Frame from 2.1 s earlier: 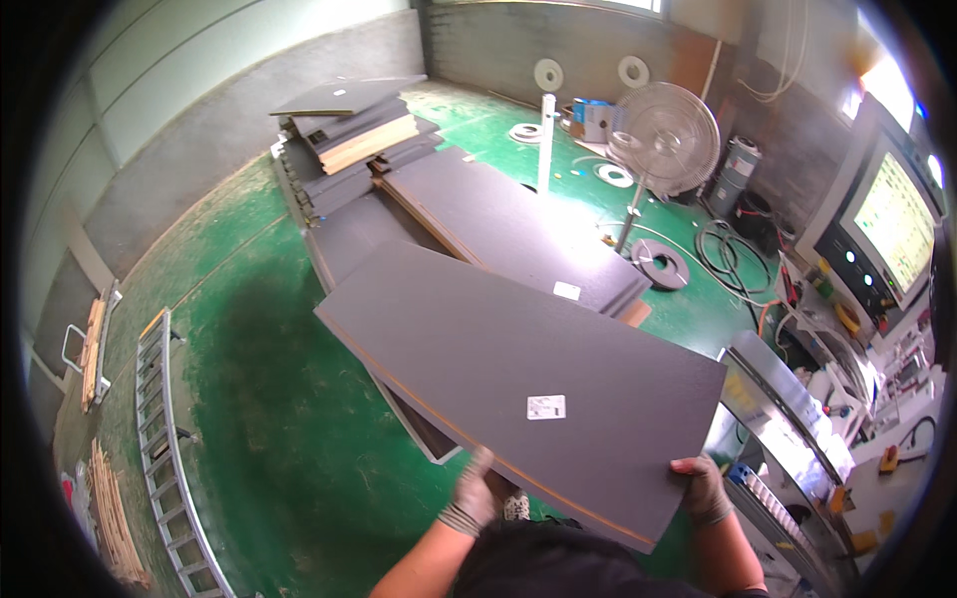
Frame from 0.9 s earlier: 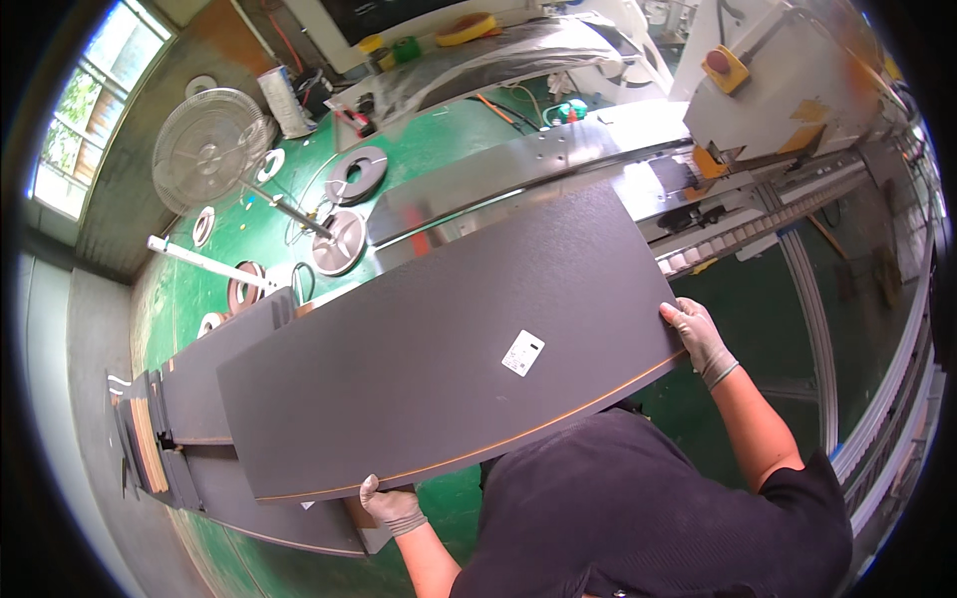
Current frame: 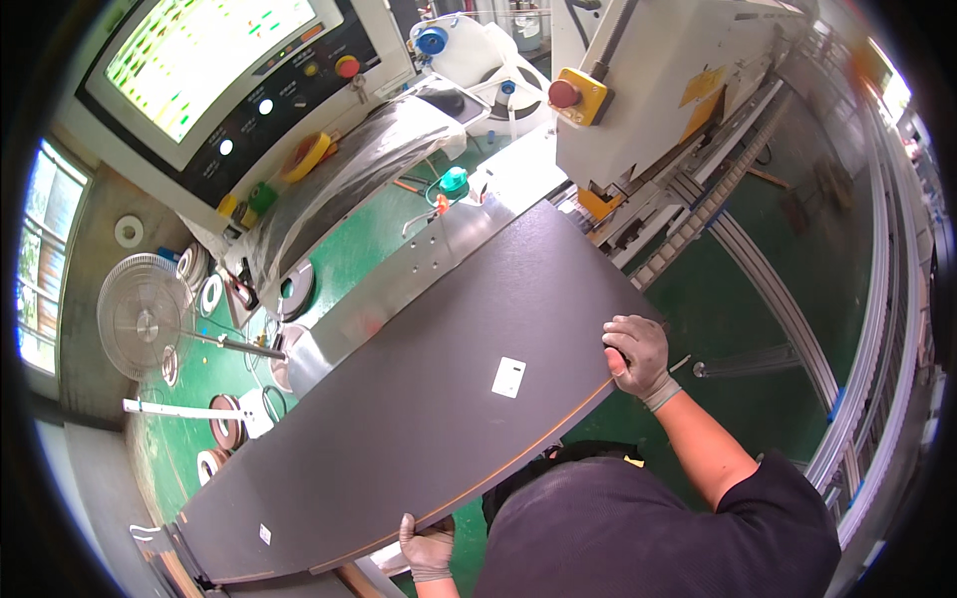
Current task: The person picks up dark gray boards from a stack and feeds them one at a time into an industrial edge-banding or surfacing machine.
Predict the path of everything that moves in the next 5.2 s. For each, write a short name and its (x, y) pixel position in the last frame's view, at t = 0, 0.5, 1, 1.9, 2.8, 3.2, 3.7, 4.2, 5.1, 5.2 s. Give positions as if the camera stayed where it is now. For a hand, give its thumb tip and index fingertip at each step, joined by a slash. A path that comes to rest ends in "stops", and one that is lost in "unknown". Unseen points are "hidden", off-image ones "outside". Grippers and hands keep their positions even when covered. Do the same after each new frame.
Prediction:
dark gray grooved board with central label: (444, 389) (520, 327) (562, 297) (663, 219) (725, 168) hidden hidden hidden hidden hidden
dark gray grooved board with end label: (277, 589) (277, 589) (277, 589) (277, 589) (277, 589) (277, 589) (320, 584) (353, 585) (376, 559) (394, 548)
left hand: (406, 517)/(413, 501) (510, 469)/(532, 465) (547, 429)/(563, 421) (508, 378)/(491, 342) (497, 409)/(471, 389) (407, 474)/(385, 458) outside outside outside outside
right hand: (608, 348)/(611, 340) (683, 267)/(685, 254) (622, 324)/(628, 305) (627, 310)/(629, 311) (626, 269)/(636, 253) (517, 349)/(523, 346) (516, 322)/(528, 313) (468, 469)/(469, 460) (453, 562)/(439, 550) (492, 523)/(484, 512)

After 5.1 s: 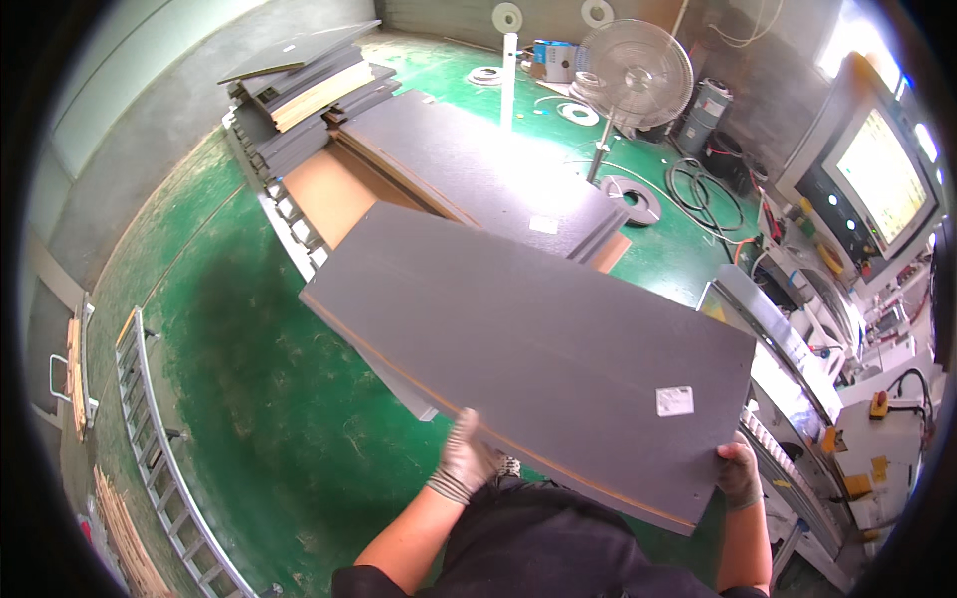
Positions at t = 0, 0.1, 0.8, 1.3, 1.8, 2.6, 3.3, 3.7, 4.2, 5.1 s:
dark gray grooved board with end label: (523, 354) (549, 367) (677, 370) (748, 390) (762, 387) (792, 420) (829, 436) (836, 457) (831, 474) hidden
dark gray grooved board with notch: (468, 167) (468, 167) (468, 167) (468, 167) (468, 167) (468, 167) (468, 167) (468, 167) (468, 167) (461, 192)
left hand: (472, 409)/(497, 403) (423, 386)/(441, 380) (500, 401)/(506, 381) (547, 379)/(551, 368) (604, 383)/(610, 381) (707, 468)/(689, 488) (738, 373)/(746, 349) (766, 397)/(772, 374) (680, 389)/(683, 375) (506, 278)/(489, 295)
right hand: (723, 446)/(702, 432) (747, 457)/(729, 451) (753, 458)/(740, 476) (769, 471)/(766, 474) (740, 491)/(727, 482) (784, 519)/(779, 512) (765, 499)/(758, 487) (775, 520)/(772, 511) (771, 506)/(763, 495) (733, 408)/(730, 414)

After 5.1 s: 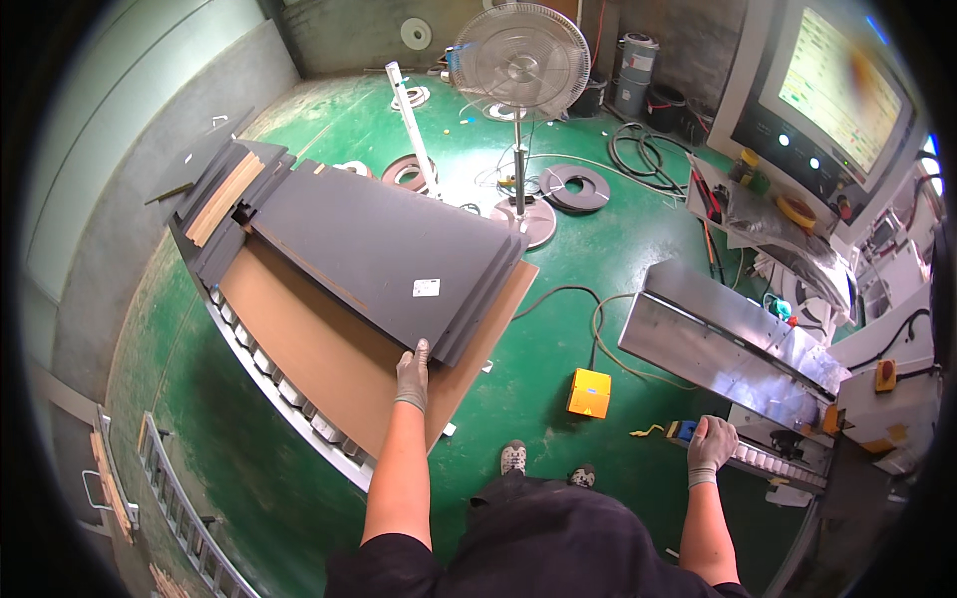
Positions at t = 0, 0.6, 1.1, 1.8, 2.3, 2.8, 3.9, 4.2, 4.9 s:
dark gray grooved board with notch: (378, 250) (374, 290) (415, 317) (618, 381) (688, 397) (749, 413) (803, 449) (825, 454) (843, 456)
left hand: (424, 339)/(419, 355) (467, 422)/(475, 437) (379, 360)/(396, 357) (359, 345)/(375, 344) (420, 345)/(439, 346) (490, 391)/(511, 395) (689, 388)/(691, 349) (704, 384)/(710, 347) (706, 393)/(712, 358)
right hand: (704, 417)/(704, 422) (556, 433)/(554, 426) (538, 443)/(531, 434) (721, 498)/(714, 493) (717, 479)/(707, 467) (756, 487)/(748, 475) (754, 485)/(742, 472) (750, 487)/(735, 474) (784, 509)/(781, 497)

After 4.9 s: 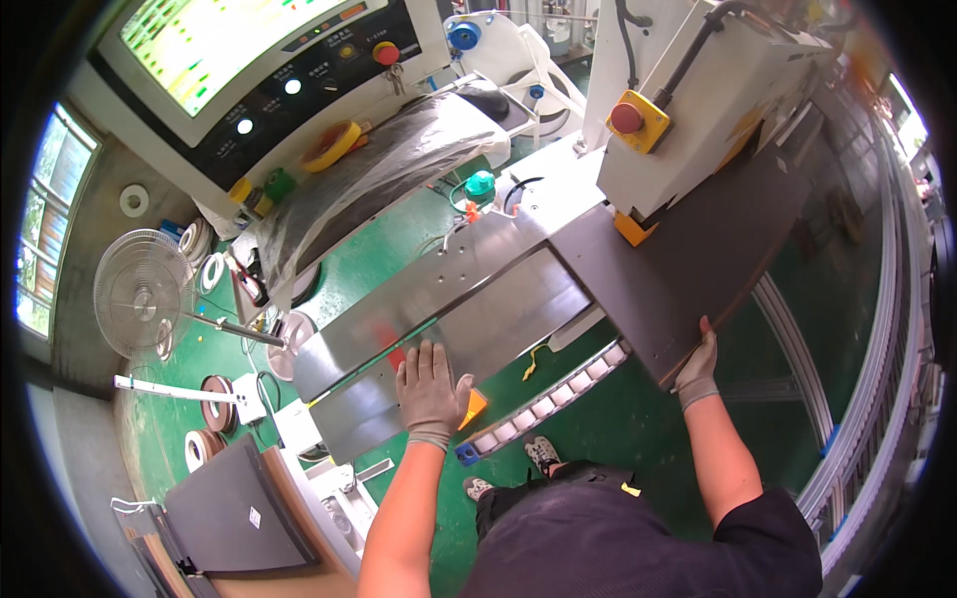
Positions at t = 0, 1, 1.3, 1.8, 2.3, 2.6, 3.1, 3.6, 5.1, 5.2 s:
dark gray plain board with label: (224, 516) (227, 529) (225, 535) (225, 540) (230, 548) (230, 550) (254, 566) (331, 528) (522, 376) (540, 363)
left hand: (467, 376)/(436, 345) (316, 549)/(326, 549) (312, 534)/(325, 548) (315, 538)/(326, 551) (329, 558)/(342, 551) (324, 555)/(332, 544) (336, 574)/(343, 555) (301, 579)/(304, 563) (393, 530)/(409, 515) (417, 531)/(426, 520)
right hand: (704, 319)/(689, 310) (516, 364)/(531, 356) (535, 346)/(545, 337) (531, 344)/(543, 334) (531, 346)/(542, 338) (463, 397)/(468, 388) (384, 545)/(394, 540) (569, 435)/(561, 438) (664, 333)/(658, 334) (674, 319)/(665, 317)

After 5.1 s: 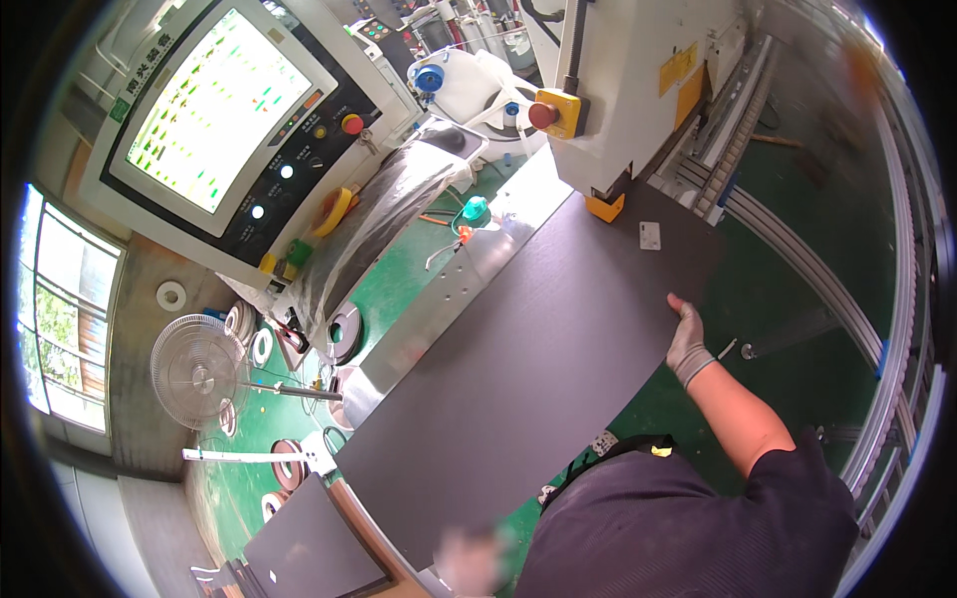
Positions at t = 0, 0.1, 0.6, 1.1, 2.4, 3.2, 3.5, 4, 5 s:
dark gray plain board with label: (531, 359) (546, 345) (583, 321) (617, 292) (716, 149) hidden hidden hidden hidden
dark gray plain board with label: (304, 550) (304, 550) (304, 550) (304, 550) (304, 550) (312, 549) (312, 549) (329, 571) (366, 539)
left hand: (456, 533)/(470, 518) (478, 531)/(487, 520) (480, 462)/(479, 453) (513, 373)/(482, 355) (511, 363)/(481, 340) (400, 559)/(415, 552) (397, 551)/(409, 545) (455, 577)/(468, 572) (391, 591)/(400, 579)
right hand: (678, 297)/(674, 299) (685, 282)/(676, 282) (647, 336)/(621, 343) (697, 287)/(675, 289) (663, 269)/(679, 248) (553, 365)/(566, 360) (550, 359)/(566, 352) (510, 417)/(519, 412) (500, 509)/(499, 504)

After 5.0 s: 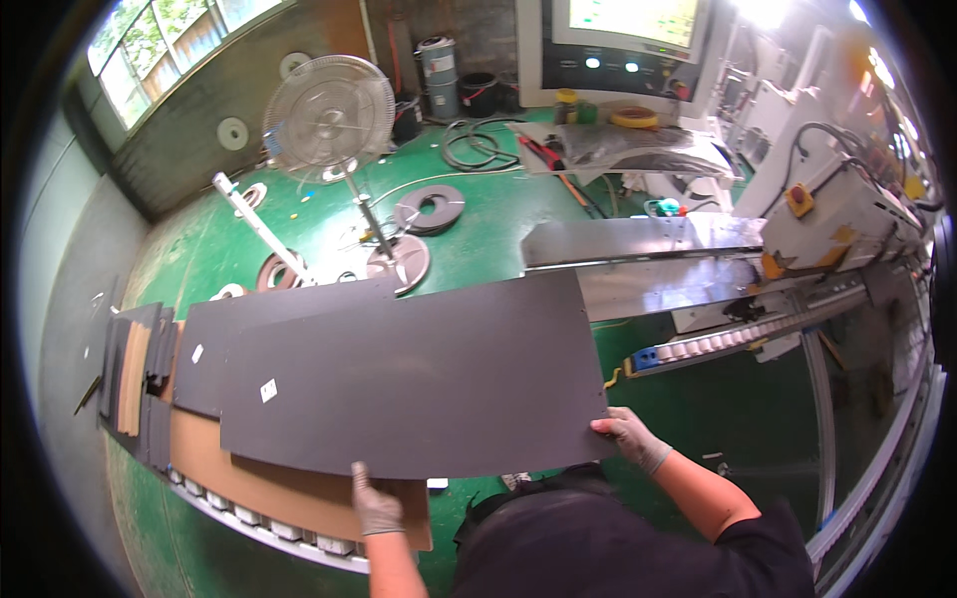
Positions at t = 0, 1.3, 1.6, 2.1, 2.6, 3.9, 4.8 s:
dark gray plain board with label: (411, 381) (666, 324) (712, 308) (742, 303) (755, 301) (812, 277) hidden
left hand: (355, 462)/(370, 454) (419, 399)/(441, 389) (460, 410)/(480, 398) (569, 448)/(563, 468) (586, 330)/(562, 301) (623, 338)/(621, 293) (496, 353)/(471, 323)
right hand: (593, 423)/(583, 421) (714, 377)/(697, 377) (751, 364)/(732, 357) (793, 358)/(782, 353) (740, 377)/(724, 374) (778, 372)/(765, 366) (694, 428)/(690, 439)

